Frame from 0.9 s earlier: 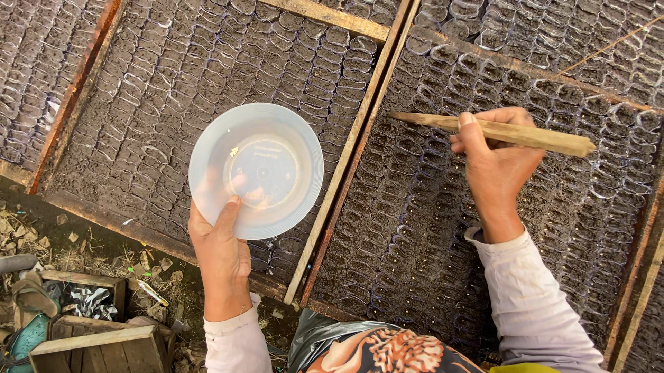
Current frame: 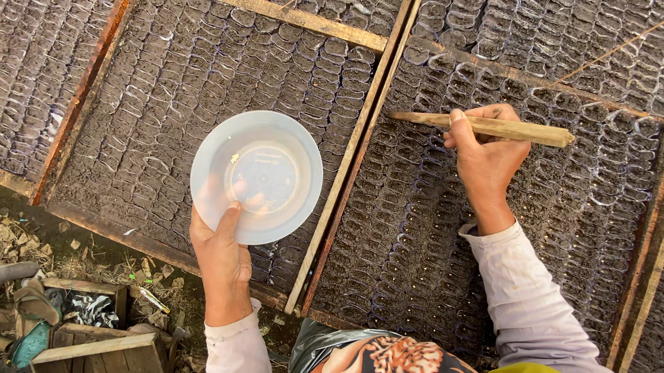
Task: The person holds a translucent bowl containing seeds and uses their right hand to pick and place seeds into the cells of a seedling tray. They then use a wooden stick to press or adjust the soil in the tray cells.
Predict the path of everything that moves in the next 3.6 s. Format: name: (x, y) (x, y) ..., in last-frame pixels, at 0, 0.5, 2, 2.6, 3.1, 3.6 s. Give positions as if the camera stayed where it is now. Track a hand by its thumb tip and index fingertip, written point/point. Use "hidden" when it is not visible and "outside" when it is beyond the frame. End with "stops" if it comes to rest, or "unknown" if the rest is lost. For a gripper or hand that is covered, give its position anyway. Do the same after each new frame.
pointed wooden stick: (487, 126) (503, 122) (510, 99) (502, 94) (496, 81) (507, 64)
left hand: (238, 213)/(213, 185) (236, 202)/(216, 181) (242, 197)/(221, 179) (244, 196)/(218, 175) (241, 194)/(219, 176) (242, 191)/(222, 174)
right hand: (454, 112)/(464, 118) (473, 100)/(484, 109) (480, 79)/(491, 88) (474, 76)/(483, 86) (470, 64)/(480, 74) (480, 44)/(489, 55)

